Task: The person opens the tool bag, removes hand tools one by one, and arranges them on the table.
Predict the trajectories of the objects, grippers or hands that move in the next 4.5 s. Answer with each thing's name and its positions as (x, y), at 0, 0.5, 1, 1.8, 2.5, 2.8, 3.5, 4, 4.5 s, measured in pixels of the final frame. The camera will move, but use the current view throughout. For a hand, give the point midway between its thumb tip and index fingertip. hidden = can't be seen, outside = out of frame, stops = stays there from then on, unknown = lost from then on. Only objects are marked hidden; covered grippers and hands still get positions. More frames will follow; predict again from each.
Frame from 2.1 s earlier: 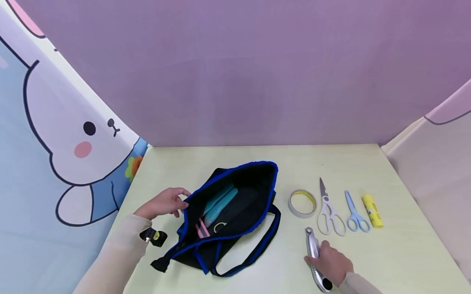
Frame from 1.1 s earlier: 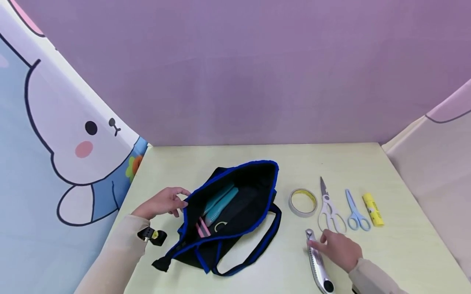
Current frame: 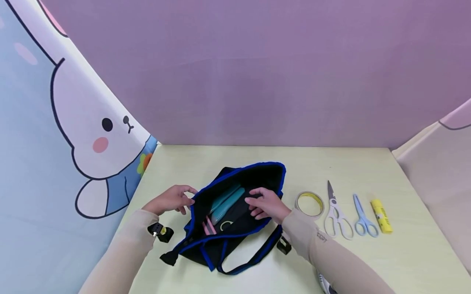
teal utility knife: (228, 204) (228, 204) (228, 204) (228, 204) (226, 203) (226, 203) (228, 206) (237, 205) (245, 210)
right hand: (246, 197) (237, 193) (239, 194) (241, 194) (233, 197) (227, 201) (228, 203) (238, 203) (247, 208)

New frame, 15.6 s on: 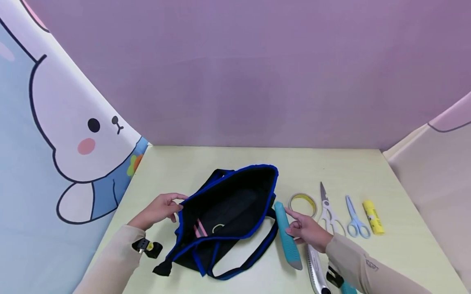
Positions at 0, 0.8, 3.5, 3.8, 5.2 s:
teal utility knife: (287, 235) (358, 268) hidden (370, 276) (370, 276)
right hand: (284, 219) (348, 248) unknown

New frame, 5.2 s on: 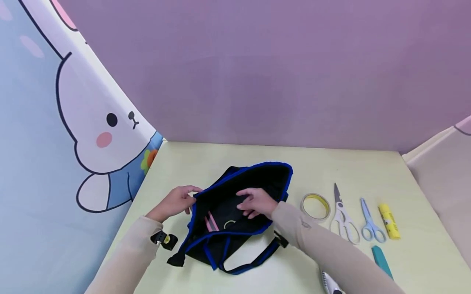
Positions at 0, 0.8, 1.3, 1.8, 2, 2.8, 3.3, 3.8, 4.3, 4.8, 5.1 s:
pink utility knife: (211, 224) (212, 225) (211, 222) (213, 219) (216, 221) (233, 208) (244, 206) (251, 210) (270, 215) (300, 226) (315, 231)
right hand: (238, 202) (210, 218) (209, 223) (210, 222) (211, 218) (236, 198) (244, 195) (251, 194) (272, 194) (299, 203) (314, 207)

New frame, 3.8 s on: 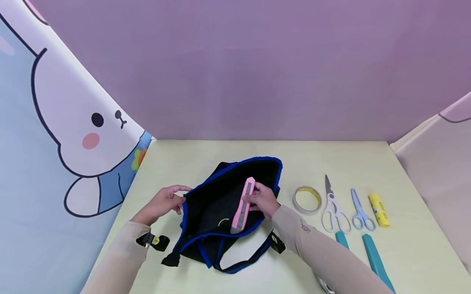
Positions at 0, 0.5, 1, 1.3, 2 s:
pink utility knife: (244, 206) (263, 210) (292, 219) (307, 224) (355, 234)
right hand: (243, 190) (264, 189) (291, 197) (306, 200) (353, 209)

